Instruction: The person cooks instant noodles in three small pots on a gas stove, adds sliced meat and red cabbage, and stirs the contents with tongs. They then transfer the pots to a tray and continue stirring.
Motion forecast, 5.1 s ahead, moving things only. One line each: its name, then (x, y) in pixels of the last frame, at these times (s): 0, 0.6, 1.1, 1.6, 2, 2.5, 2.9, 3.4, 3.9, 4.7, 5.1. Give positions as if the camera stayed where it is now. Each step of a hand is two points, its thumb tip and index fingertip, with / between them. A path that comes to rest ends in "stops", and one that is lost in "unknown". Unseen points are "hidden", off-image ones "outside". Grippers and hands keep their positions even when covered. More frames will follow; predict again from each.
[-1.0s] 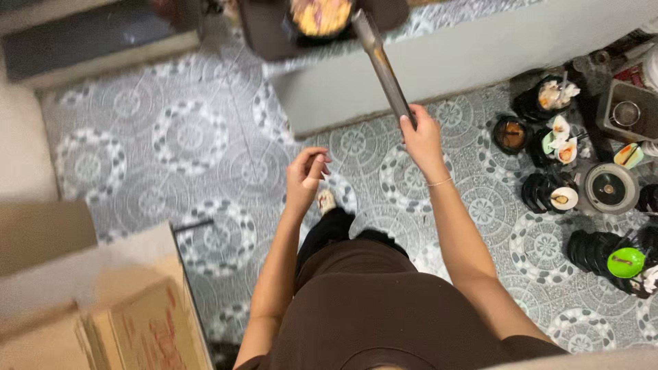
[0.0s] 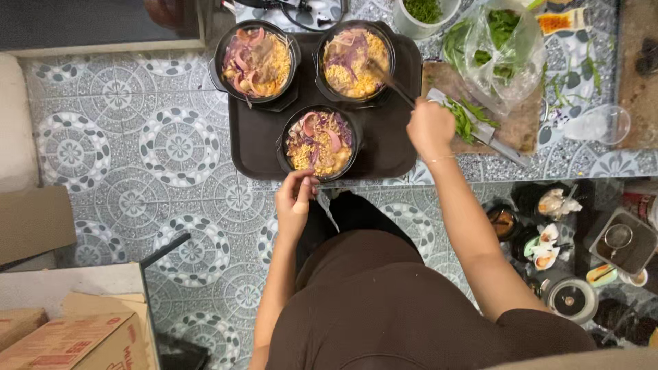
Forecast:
metal tongs: (395, 85) (383, 95) (379, 91) (384, 98) (371, 65) (392, 78) (373, 46) (399, 73) (392, 68) (389, 76) (390, 74)
left hand: (307, 180)/(312, 174) (299, 173)/(303, 167) (297, 175)/(301, 169) (294, 180)/(298, 175) (293, 179)/(297, 174) (296, 180)/(301, 175) (295, 181)/(299, 176) (301, 177)/(306, 171) stops
right hand: (414, 112)/(420, 110) (402, 119)/(407, 116) (401, 112)/(407, 108) (399, 114)/(401, 108) (393, 88)/(401, 79) (423, 95)/(431, 91) (399, 57)/(404, 54) (429, 85)/(436, 76) (420, 78)/(425, 71) (412, 96)/(421, 92) (411, 96)/(418, 89)

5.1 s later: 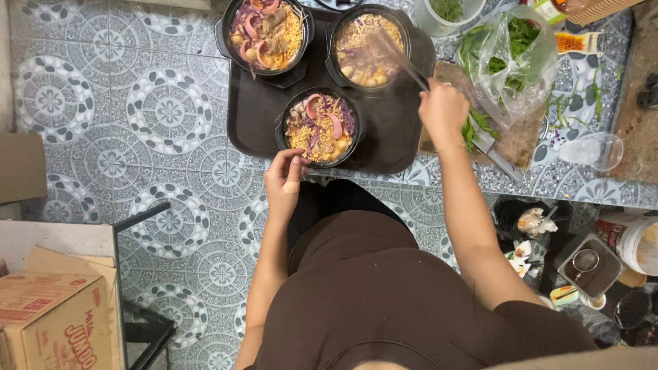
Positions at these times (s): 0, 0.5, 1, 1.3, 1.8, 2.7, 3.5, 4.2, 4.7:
metal tongs: (405, 65) (410, 69) (413, 62) (412, 74) (409, 79) (394, 99) (350, 152) (340, 153) (337, 150)
left hand: (298, 157)/(304, 153) (297, 158)/(303, 153) (293, 161)/(299, 156) (293, 163)/(298, 157) (291, 167)/(296, 162) (262, 195)/(266, 188) (207, 314)/(211, 306) (232, 287)/(235, 278) (235, 286)/(238, 277)
right hand: (422, 91)/(430, 85) (422, 94)/(430, 94) (425, 85)/(429, 87) (433, 102)/(440, 100) (433, 103)/(438, 99) (409, 129)/(419, 119) (363, 175)/(371, 171) (361, 176)/(366, 172) (360, 170)/(365, 165)

